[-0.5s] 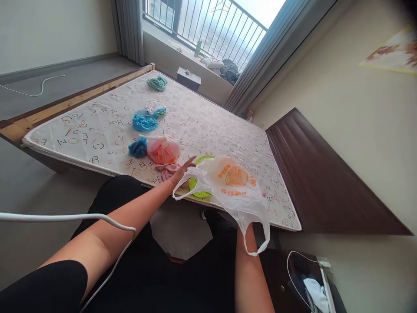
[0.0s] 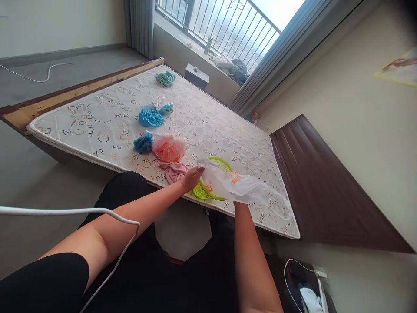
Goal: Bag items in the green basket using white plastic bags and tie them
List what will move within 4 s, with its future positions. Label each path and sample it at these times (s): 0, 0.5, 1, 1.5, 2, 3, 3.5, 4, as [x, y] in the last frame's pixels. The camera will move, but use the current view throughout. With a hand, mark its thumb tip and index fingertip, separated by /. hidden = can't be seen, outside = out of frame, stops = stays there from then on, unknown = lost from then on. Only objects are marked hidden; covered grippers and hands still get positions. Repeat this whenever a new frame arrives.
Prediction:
white plastic bag with orange print: [235, 184] [228, 179] [225, 180] [225, 177] [222, 180] [222, 188] [215, 183] [210, 191]
green plastic basket: [212, 180] [212, 180] [212, 180] [212, 180] [212, 180] [212, 180] [212, 180] [201, 194]
left hand: [205, 167]/[207, 172] [202, 166]/[204, 167] [210, 187]/[219, 186] [208, 190]/[219, 186] [210, 192]/[218, 188] [205, 187]/[202, 171] [200, 176]/[194, 168] [190, 181]/[194, 169]
right hand: [236, 178]/[232, 173] [251, 179]/[260, 170] [215, 194]/[215, 191] [221, 189]/[228, 180] [213, 192]/[212, 191] [229, 197]/[228, 200] [225, 195]/[226, 186] [222, 193]/[228, 190]

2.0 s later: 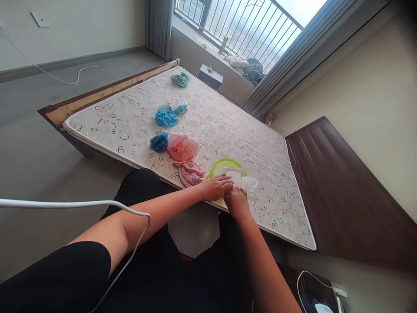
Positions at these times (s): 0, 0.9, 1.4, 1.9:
white plastic bag with orange print: [236, 181] [235, 189] [228, 184] [223, 192]
green plastic basket: [227, 175] [227, 175] [227, 175] [216, 194]
left hand: [223, 192]/[232, 189] [218, 187]/[215, 171] [214, 176]/[208, 168] [203, 180]/[207, 168]
right hand: [226, 193]/[225, 192] [242, 199]/[240, 202] [237, 196]/[239, 187] [235, 195]/[240, 191]

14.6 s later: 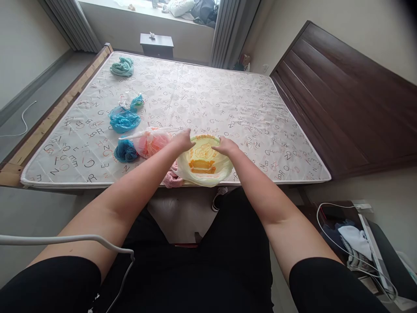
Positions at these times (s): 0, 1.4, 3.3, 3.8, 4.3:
right hand: [210, 147]/[218, 140] [205, 160]/[205, 160] [229, 173]/[229, 175] [229, 166]/[224, 166] [223, 167]/[222, 169]

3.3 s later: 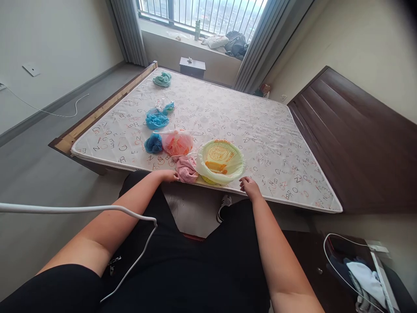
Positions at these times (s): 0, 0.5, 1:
right hand: [241, 178]/[240, 180] [242, 172]/[237, 172] [237, 172]/[235, 174]

